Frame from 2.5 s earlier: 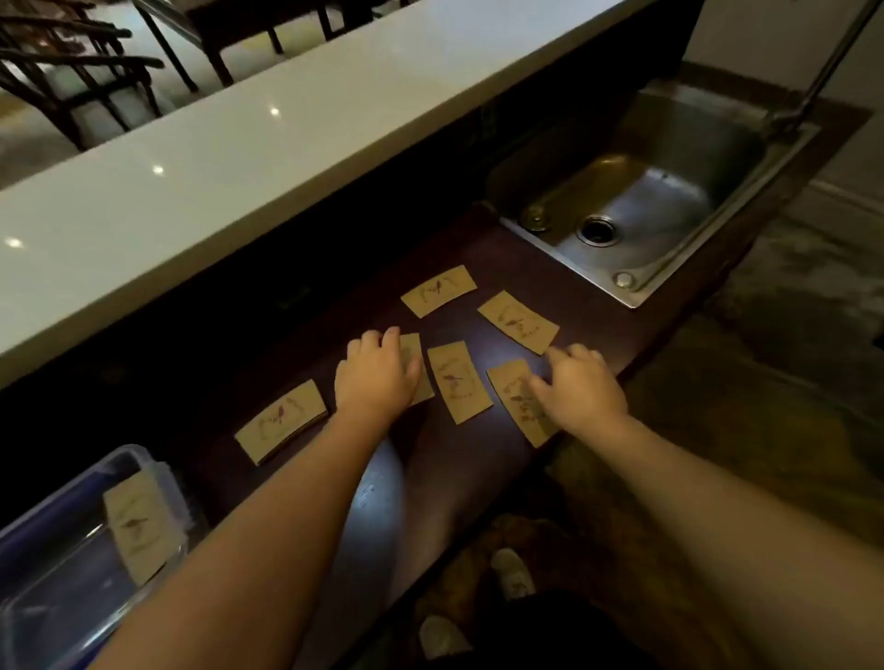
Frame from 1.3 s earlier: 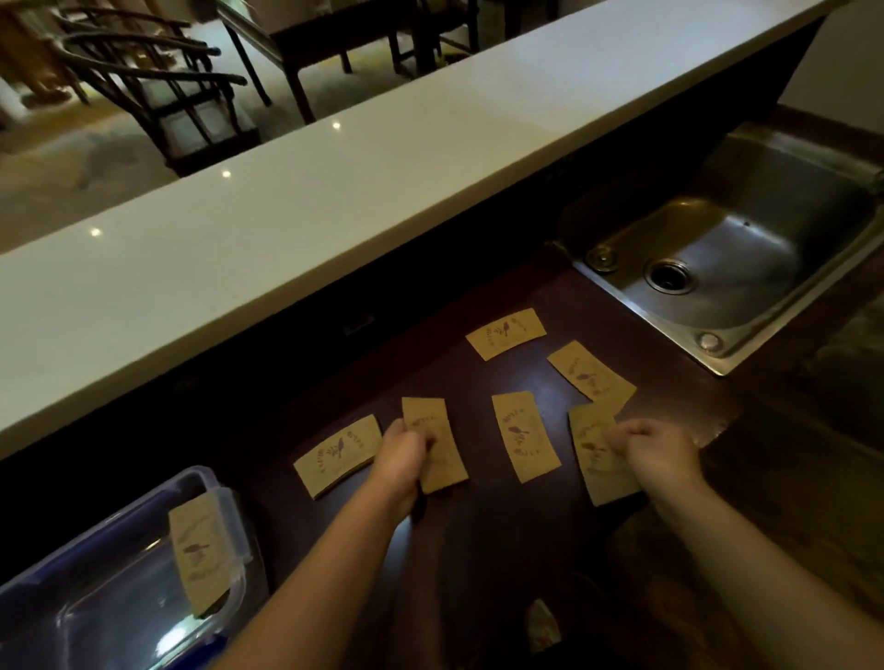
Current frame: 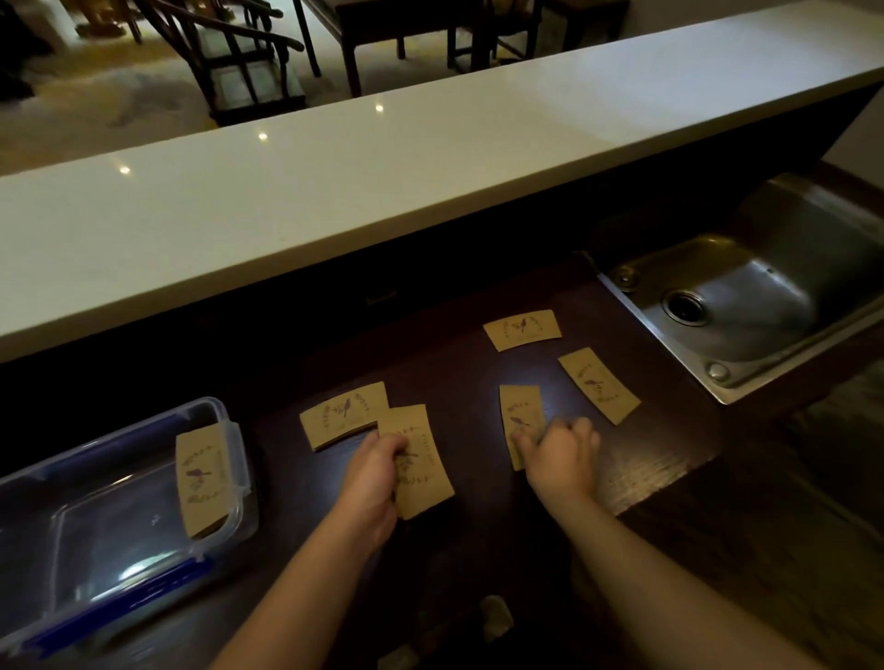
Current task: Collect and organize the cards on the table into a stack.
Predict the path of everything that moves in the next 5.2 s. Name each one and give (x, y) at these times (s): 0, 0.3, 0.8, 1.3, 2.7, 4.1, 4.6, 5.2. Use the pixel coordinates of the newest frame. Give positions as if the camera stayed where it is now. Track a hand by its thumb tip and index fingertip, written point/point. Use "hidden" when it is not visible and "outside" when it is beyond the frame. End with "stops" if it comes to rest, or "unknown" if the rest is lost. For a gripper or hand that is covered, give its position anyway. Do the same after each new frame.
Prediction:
brown printed card: (522, 329) (522, 329) (522, 329) (522, 329) (522, 329) (402, 453) (389, 481) (350, 419)
brown printed card: (599, 384) (599, 384) (599, 384) (599, 384) (422, 450) hidden hidden hidden
brown printed card: (522, 423) (521, 424) (429, 451) (427, 451) hidden hidden hidden hidden
left hand: (407, 437)/(415, 428) (406, 425)/(415, 422) (413, 414)/(429, 418) (422, 423)/(429, 417) (411, 422)/(420, 420) (395, 424)/(401, 419) (388, 462)/(388, 459) (312, 424)/(284, 421)
right hand: (521, 423)/(553, 428) (526, 425)/(537, 429) (442, 440)/(438, 442) (551, 377)/(549, 381) (442, 409)/(455, 432) (394, 412)/(395, 399) (395, 449)/(379, 443) (367, 412)/(373, 410)

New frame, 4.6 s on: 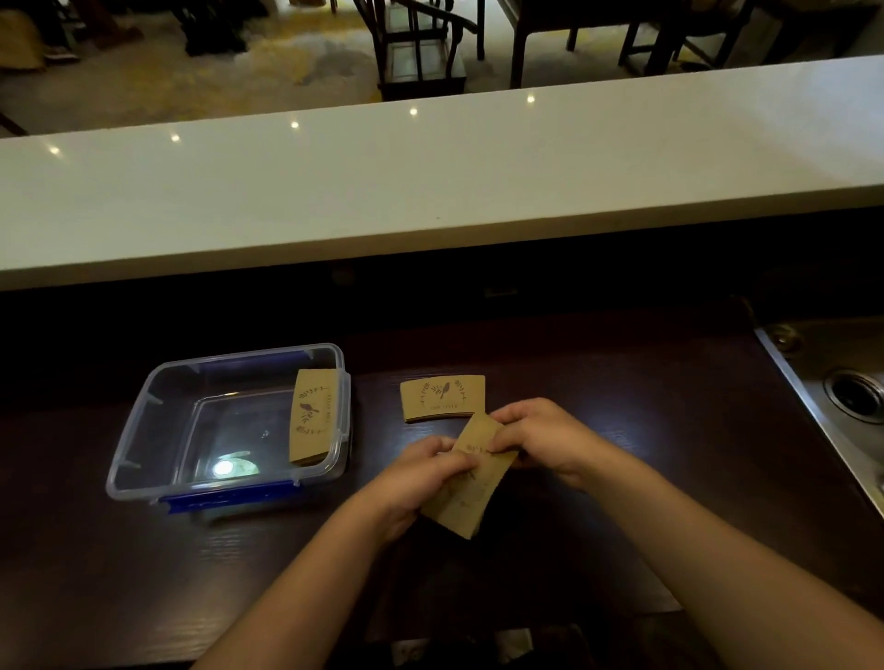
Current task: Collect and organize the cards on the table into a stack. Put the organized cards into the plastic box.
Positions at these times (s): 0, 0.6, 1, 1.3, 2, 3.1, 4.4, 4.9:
brown printed card: (470, 475) (442, 398) (437, 387) (440, 387) (448, 402) (475, 424) (194, 407) (227, 429)
left hand: (479, 459)/(477, 455) (414, 397)/(389, 385) (411, 388)/(392, 384) (432, 398)/(397, 375) (436, 428)/(418, 391) (454, 447)/(443, 410) (206, 408)/(213, 408) (239, 427)/(246, 431)
right hand: (487, 448)/(474, 436) (467, 402)/(473, 401) (467, 390)/(470, 396) (454, 394)/(474, 385) (477, 423)/(472, 375) (492, 434)/(528, 365) (343, 388)/(359, 367) (330, 407)/(340, 382)

